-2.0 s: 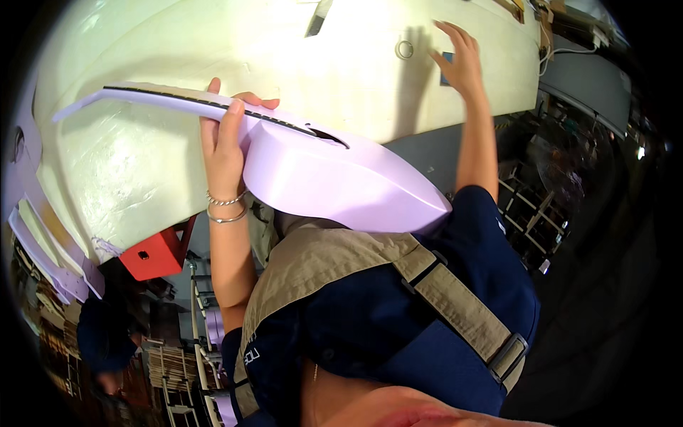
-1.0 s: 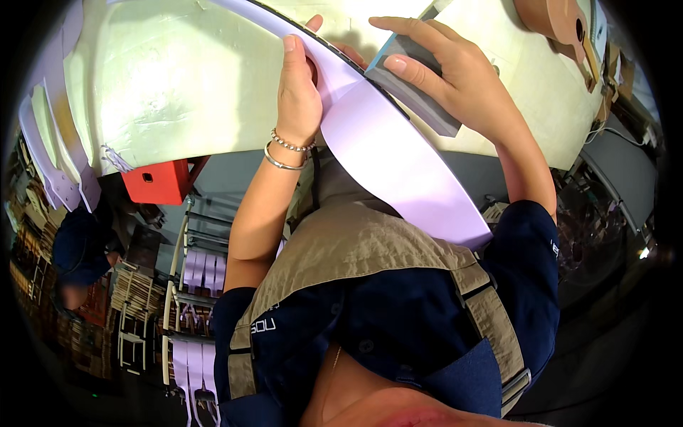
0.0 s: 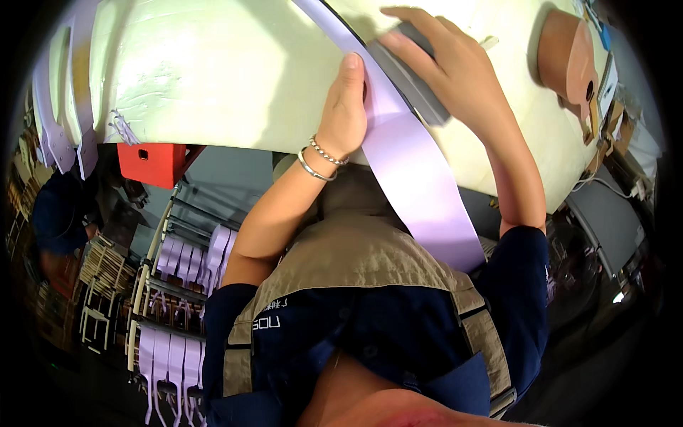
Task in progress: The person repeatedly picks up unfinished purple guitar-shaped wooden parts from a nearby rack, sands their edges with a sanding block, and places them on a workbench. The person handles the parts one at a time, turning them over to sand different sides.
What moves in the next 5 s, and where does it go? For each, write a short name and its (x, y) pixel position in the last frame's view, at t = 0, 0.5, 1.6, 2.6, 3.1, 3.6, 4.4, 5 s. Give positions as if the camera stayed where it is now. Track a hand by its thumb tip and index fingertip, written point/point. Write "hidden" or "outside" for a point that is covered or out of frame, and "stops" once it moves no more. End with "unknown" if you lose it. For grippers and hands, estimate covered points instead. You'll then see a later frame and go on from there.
purple guitar with dark fretboard edge: (395, 133) (400, 136) (403, 139) outside (375, 37) (353, 28) (345, 5) outside
gray and blue sanding block: (409, 77) hidden (422, 92) (603, 106) (457, 146) (446, 145) (416, 48) (435, 60)
right hand: (386, 36)/(396, 13) outside (403, 55)/(401, 29) (629, 98)/(609, 72) (465, 128)/(469, 102) (439, 132)/(450, 103) (408, 10)/outside (427, 15)/(433, 1)

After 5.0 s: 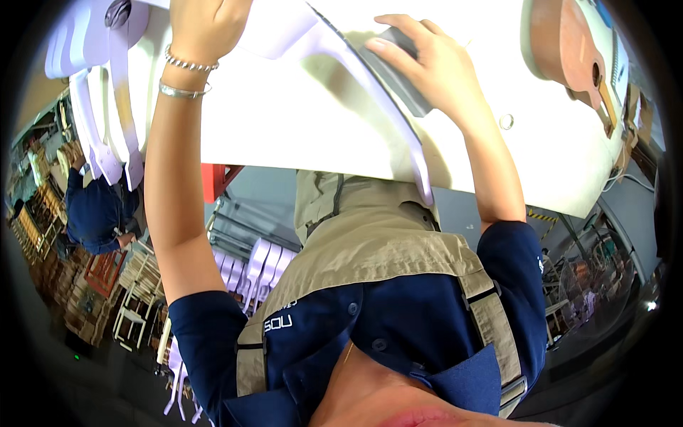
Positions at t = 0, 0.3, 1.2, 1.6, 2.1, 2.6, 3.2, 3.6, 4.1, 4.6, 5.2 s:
purple guitar with dark fretboard edge: (299, 34) (288, 29) (293, 32) (294, 34) (290, 39) (290, 39) (268, 12) (303, 33) (307, 35) (302, 35) (300, 36)
gray and blue sanding block: (398, 73) hidden hidden hidden hidden outside outside (395, 39) (376, 48) (366, 31) (360, 28)
scraper blade with taped handle: (459, 60) (459, 60) (371, 2) outside (372, 9) (410, 47) (469, 50) stops
left hand: outside outside outside outside outside outside (320, 43)/(347, 32) outside outside outside outside
right hand: (375, 35)/(393, 17) (475, 5)/(491, 3) (347, 18)/(339, 9) (347, 20)/(342, 10) (348, 25)/(342, 18) (384, 53)/(381, 48) outside (384, 52)/(399, 3) (360, 61)/(378, 12) (355, 40)/outside (346, 39)/outside

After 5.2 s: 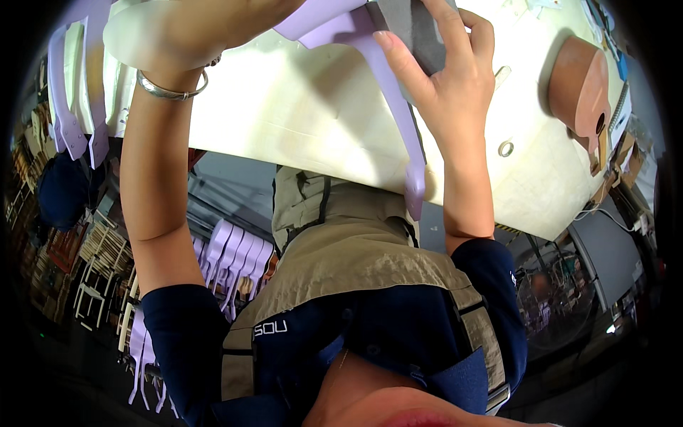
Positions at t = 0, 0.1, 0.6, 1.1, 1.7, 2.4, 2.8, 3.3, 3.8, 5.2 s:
purple guitar with dark fretboard edge: (333, 21) (331, 21) (335, 24) (333, 33) (366, 0) (192, 223) (210, 231) (208, 237) (213, 228) hidden
gray and blue sanding block: (412, 32) (411, 32) (434, 86) (425, 84) (506, 104) stops
purple guitar with yellowish masked fretboard: (94, 37) (94, 37) (94, 37) (94, 37) (94, 37) (94, 37) (94, 37) (94, 37) (94, 37) (47, 243)
left hand: outside outside outside outside (407, 101)/(436, 98) (204, 220)/(194, 223) (204, 231)/(201, 236) (201, 244)/(200, 246) (214, 226)/(219, 224) (72, 145)/(89, 124)
right hand: (388, 40)/outside (388, 41)/outside (399, 89)/(431, 43) (401, 99)/(431, 54) (409, 138)/(414, 103) (244, 194)/(248, 174) (253, 201)/(250, 188) (259, 213)/(253, 202) (281, 209)/(281, 196) (377, 70)/(385, 3)

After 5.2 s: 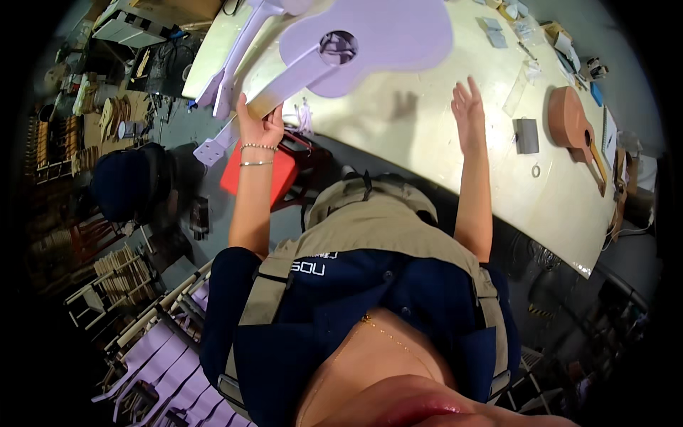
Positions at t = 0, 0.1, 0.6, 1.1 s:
purple guitar with yellowish masked fretboard: (320, 62) (332, 103) (350, 134) (364, 125)
left hand: (240, 94)/(261, 92) (234, 118)/(258, 117) (294, 138)/(279, 118) (288, 128)/(287, 107)
right hand: (477, 99)/(468, 81) (481, 91)/(458, 78) (457, 130)/(435, 121) (485, 133)/(450, 118)

